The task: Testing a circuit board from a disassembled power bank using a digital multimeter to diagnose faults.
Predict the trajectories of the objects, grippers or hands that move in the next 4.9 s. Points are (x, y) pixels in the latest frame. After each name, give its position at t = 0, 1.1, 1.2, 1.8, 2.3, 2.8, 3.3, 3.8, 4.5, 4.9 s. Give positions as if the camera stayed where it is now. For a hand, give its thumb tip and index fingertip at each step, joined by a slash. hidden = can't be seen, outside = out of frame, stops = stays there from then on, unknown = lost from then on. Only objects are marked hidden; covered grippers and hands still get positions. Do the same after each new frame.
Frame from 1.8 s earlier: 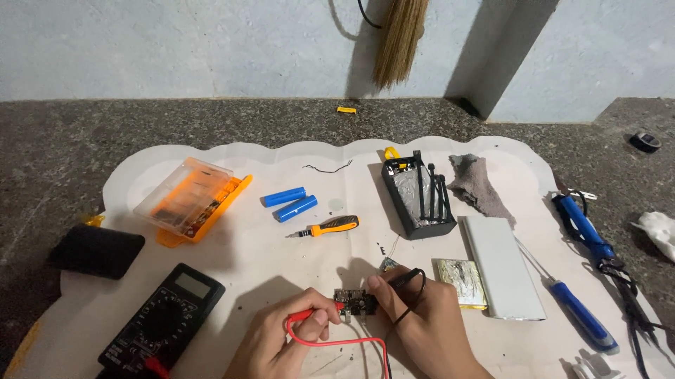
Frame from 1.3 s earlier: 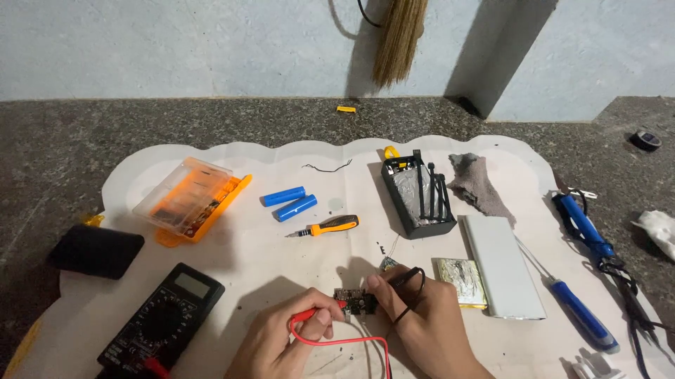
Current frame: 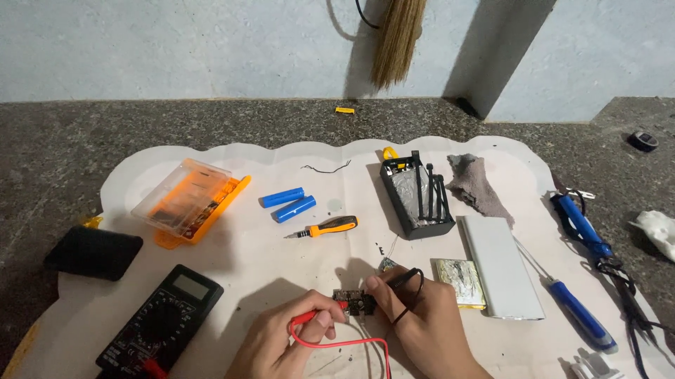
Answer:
black multimeter probe: (397, 281) (424, 273) (424, 271) (411, 274) (409, 276) (409, 276) (407, 277) (400, 279) (382, 266) (381, 267)
right hand: (372, 280)/(381, 310) (406, 260)/(399, 277) (406, 260)/(399, 277) (395, 265)/(394, 289) (391, 266)/(391, 294) (391, 267)/(390, 295) (389, 268)/(388, 293) (374, 282)/(385, 261) (380, 276)/(368, 257) (389, 276)/(368, 269)

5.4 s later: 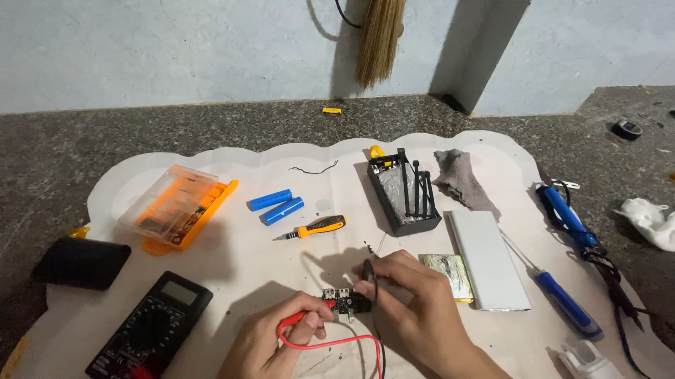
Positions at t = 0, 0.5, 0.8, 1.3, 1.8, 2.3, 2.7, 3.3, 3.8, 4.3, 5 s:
black multimeter probe: (368, 275) (366, 271) (381, 280) (374, 274) (372, 274) (378, 270) (376, 273) (379, 272) (373, 272) (379, 267) (380, 270)
right hand: (360, 285)/(359, 275) (374, 283)/(365, 249) (373, 282)/(373, 275) (379, 273)/(373, 264) (381, 272)/(369, 267) (370, 277)/(380, 271) (374, 275)/(366, 283) (361, 280)/(387, 290) (373, 281)/(361, 261) (367, 281)/(390, 290) (359, 283)/(388, 288)

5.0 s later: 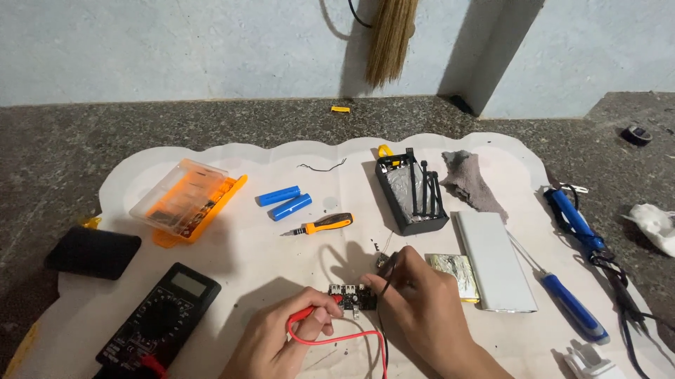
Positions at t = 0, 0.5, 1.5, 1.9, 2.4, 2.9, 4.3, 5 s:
red multimeter probe: (312, 310) (312, 310) (313, 310) (313, 309) (313, 309) (313, 308) (321, 323) (268, 278)
black multimeter probe: (387, 267) (387, 266) (381, 266) (382, 262) (380, 266) (375, 269) (448, 267) (435, 278)
left hand: (322, 308)/(335, 321) (324, 306)/(335, 321) (324, 306)/(336, 321) (324, 306)/(336, 321) (324, 306)/(335, 323) (323, 306)/(335, 321) outside/(347, 320) (275, 258)/(299, 266)
right hand: (367, 280)/(395, 286) (366, 281)/(390, 291) (370, 284)/(376, 275) (378, 282)/(384, 287) (372, 284)/(383, 286) (372, 287)/(380, 285) (423, 257)/(425, 267) (503, 300)/(412, 266)

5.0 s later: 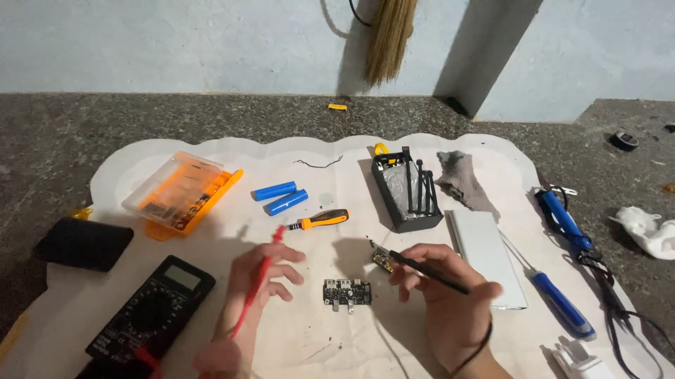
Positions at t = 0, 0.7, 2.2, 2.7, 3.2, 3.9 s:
red multimeter probe: (262, 272) (287, 295) hidden hidden (343, 378) (316, 306)
black multimeter probe: (429, 272) (415, 291) (423, 288) (420, 287) (415, 284) (411, 295)
left hand: (269, 251)/(293, 260) (235, 276)/(316, 296) unknown
right hand: (496, 291)/(407, 260) (465, 244)/(392, 284) (399, 262)/(389, 290) (394, 262)/(381, 285) (389, 266)/(377, 286) (380, 274)/(388, 299)

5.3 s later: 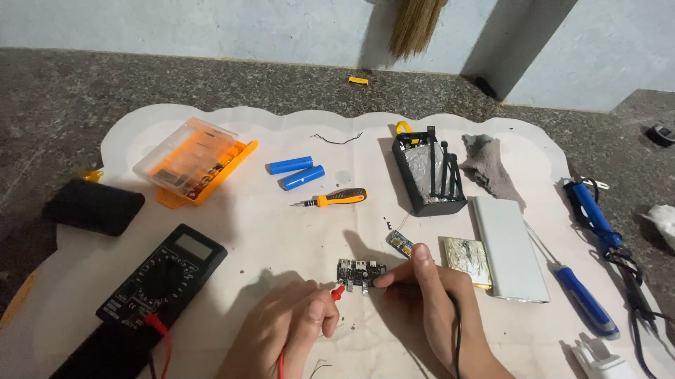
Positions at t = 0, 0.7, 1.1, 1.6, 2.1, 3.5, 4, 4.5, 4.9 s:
right hand: (418, 242)/(376, 293) (416, 244)/(374, 293) (414, 243)/(374, 296) (414, 245)/(376, 296) (414, 244)/(376, 296) (415, 246)/(374, 295) (409, 245)/(373, 298) stops

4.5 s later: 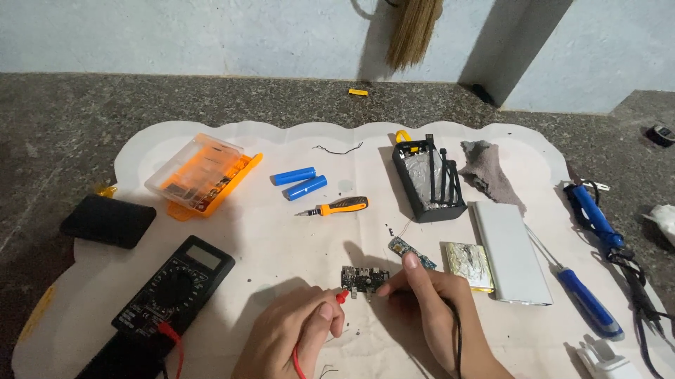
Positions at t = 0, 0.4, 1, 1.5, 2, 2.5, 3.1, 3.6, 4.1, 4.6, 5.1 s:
left hand: (325, 302)/(333, 336) (326, 298)/(332, 338) (325, 299)/(333, 337) (322, 299)/(334, 337) (311, 287)/(318, 335) (311, 287)/(314, 337) (319, 289)/(316, 339) (318, 292)/(319, 339) stops
right hand: (406, 253)/(378, 306) (407, 254)/(381, 302) (426, 247)/(392, 291) (424, 251)/(394, 300) (421, 251)/(394, 301) (419, 249)/(392, 304) (419, 250)/(392, 302) stops

